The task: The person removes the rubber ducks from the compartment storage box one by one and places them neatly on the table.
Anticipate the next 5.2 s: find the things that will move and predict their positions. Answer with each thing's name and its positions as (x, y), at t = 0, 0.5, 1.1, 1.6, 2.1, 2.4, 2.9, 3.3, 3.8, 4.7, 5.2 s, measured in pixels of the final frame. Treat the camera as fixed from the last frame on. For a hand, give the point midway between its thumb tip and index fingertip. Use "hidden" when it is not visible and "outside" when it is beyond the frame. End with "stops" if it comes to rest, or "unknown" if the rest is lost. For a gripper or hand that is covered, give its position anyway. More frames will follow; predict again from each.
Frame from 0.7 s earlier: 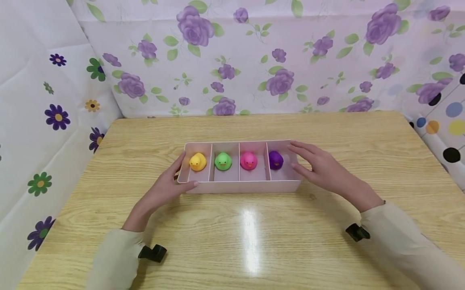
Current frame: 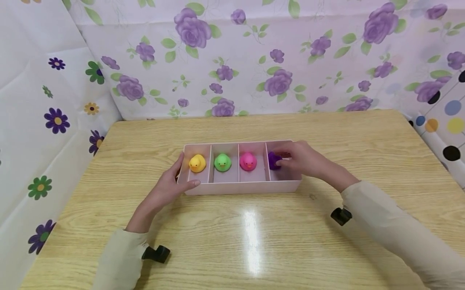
purple rubber duck: (275, 160) (275, 161) (274, 161) (274, 160) (276, 161) (277, 159) (277, 156) (278, 153) (287, 146) (304, 140) (305, 146)
right hand: (270, 158) (268, 159) (266, 161) (268, 160) (270, 158) (270, 154) (273, 153) (276, 150) (284, 144) (301, 137) (303, 143)

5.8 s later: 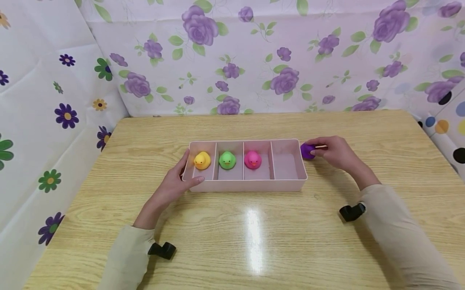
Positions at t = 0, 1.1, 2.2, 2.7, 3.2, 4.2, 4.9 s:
right hand: (305, 148) (304, 144) (286, 143) (273, 144) (262, 148) (246, 157) (246, 161)

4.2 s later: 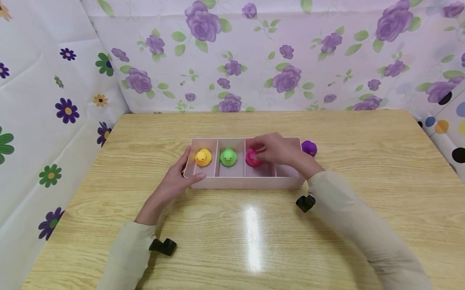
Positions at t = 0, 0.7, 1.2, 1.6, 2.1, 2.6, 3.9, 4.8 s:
pink rubber duck: (254, 158) (253, 158) (253, 160) (254, 161) (255, 159) (254, 157) (265, 150) (282, 146)
right hand: (247, 154) (247, 159) (246, 161) (245, 159) (249, 156) (251, 155) (262, 148) (279, 145)

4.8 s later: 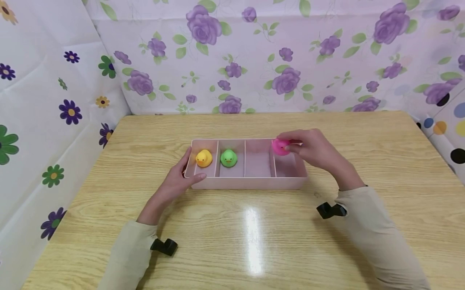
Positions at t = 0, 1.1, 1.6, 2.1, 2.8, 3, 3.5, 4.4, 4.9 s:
pink rubber duck: (281, 147) (304, 145) (313, 141) (322, 142) (326, 147) stops
right hand: (278, 145) (299, 143) (311, 138) (318, 139) (324, 145) (324, 146) (323, 148) (317, 139) (305, 141)

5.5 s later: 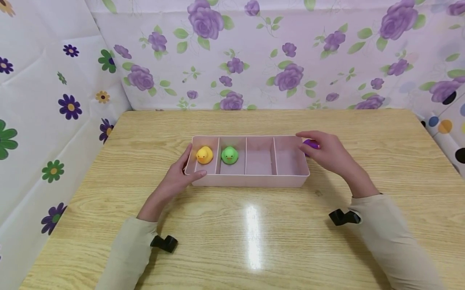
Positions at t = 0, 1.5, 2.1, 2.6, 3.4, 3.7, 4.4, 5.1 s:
right hand: (294, 142) (253, 142) (235, 146) (225, 149) (221, 156) (222, 157) (222, 155) (225, 150)

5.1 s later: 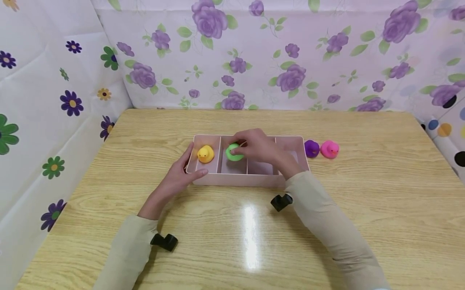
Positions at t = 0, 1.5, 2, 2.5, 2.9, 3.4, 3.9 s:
green rubber duck: (235, 152) (259, 153) (271, 153) (282, 152) (290, 150) (299, 147) (310, 144)
right hand: (227, 150) (253, 149) (266, 149) (277, 147) (286, 146) (296, 144) (306, 140)

